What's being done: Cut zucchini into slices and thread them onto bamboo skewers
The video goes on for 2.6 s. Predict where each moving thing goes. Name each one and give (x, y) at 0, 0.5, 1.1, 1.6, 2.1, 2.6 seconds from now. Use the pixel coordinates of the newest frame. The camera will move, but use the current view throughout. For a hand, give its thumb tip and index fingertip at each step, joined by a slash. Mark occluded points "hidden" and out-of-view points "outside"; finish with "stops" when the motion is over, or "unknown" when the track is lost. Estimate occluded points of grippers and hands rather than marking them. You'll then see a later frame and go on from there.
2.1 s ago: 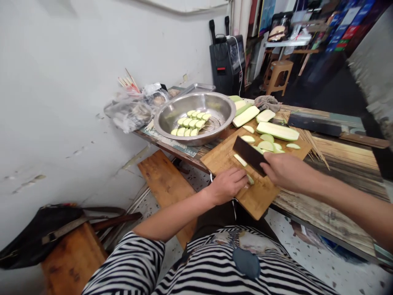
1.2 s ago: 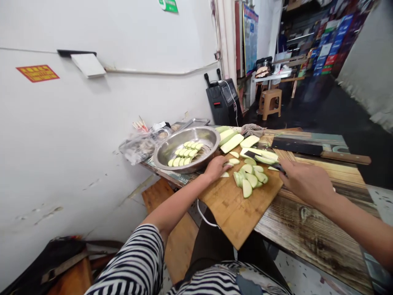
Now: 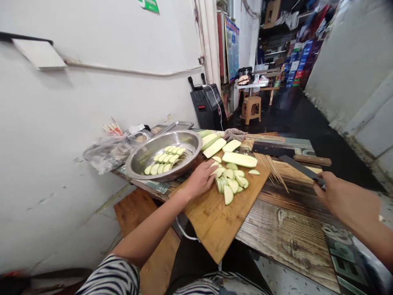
white-handled knife: (305, 172) (295, 181) (285, 182) stops
long zucchini half: (239, 160) (239, 160) (239, 160) (239, 160) (236, 158) (199, 188)
pile of zucchini slices: (231, 180) (224, 180) (220, 180) (219, 169) stops
left hand: (216, 175)/(221, 167) (195, 200)/(201, 190) (216, 199)/(210, 174) (220, 179)/(218, 165) (210, 207)/(210, 183) (203, 196)/(194, 176)
right hand: (316, 182)/(318, 181) (304, 189)/(303, 193) (224, 206)/(227, 175) (222, 182)/(226, 159) (246, 165)/(236, 150) (202, 205)/(211, 173)

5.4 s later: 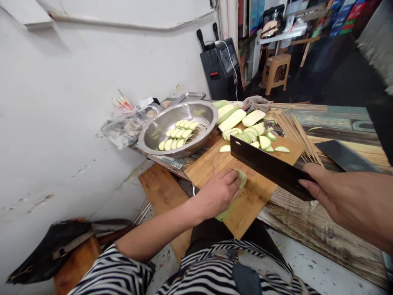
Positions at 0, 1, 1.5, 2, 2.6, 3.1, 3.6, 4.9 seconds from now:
black cleaver with wooden handle: hidden (256, 170) (255, 171) (255, 172) (254, 178) (251, 175) hidden (258, 178)
long zucchini half: (233, 195) (231, 198) (230, 199) (228, 200) (228, 201) (228, 202) (225, 203) (237, 188)
left hand: (243, 191)/(244, 184) (240, 188)/(243, 180) (240, 188)/(243, 181) (240, 187)/(241, 183) (239, 187)/(240, 182) (238, 188)/(236, 186) (238, 195)/(237, 187) (243, 196)/(244, 183)

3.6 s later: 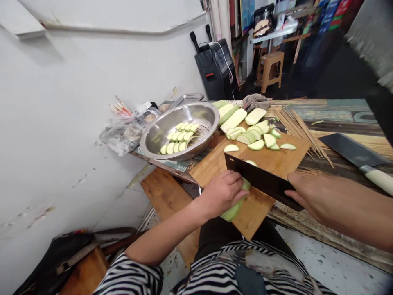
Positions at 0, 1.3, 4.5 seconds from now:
long zucchini half: (236, 203) (247, 188) (244, 187)
left hand: (248, 194)/(245, 186) (253, 195)/(253, 181) (249, 196)/(243, 190)

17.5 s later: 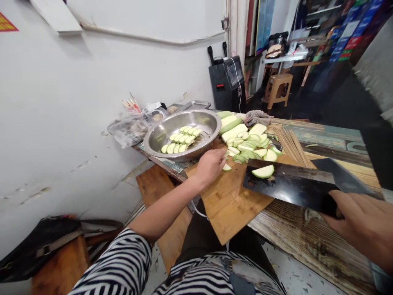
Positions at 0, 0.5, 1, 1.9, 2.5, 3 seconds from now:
black cleaver with wooden handle: hidden hidden (334, 146) (315, 136) (318, 139) (318, 139)
bamboo skewer: hidden hidden hidden hidden (304, 162) (309, 180)
left hand: (228, 160)/(229, 153) (246, 171)/(252, 167) (221, 179)/(229, 173) (215, 193)/(222, 189) (216, 196)/(226, 189) (243, 199)/(247, 194)

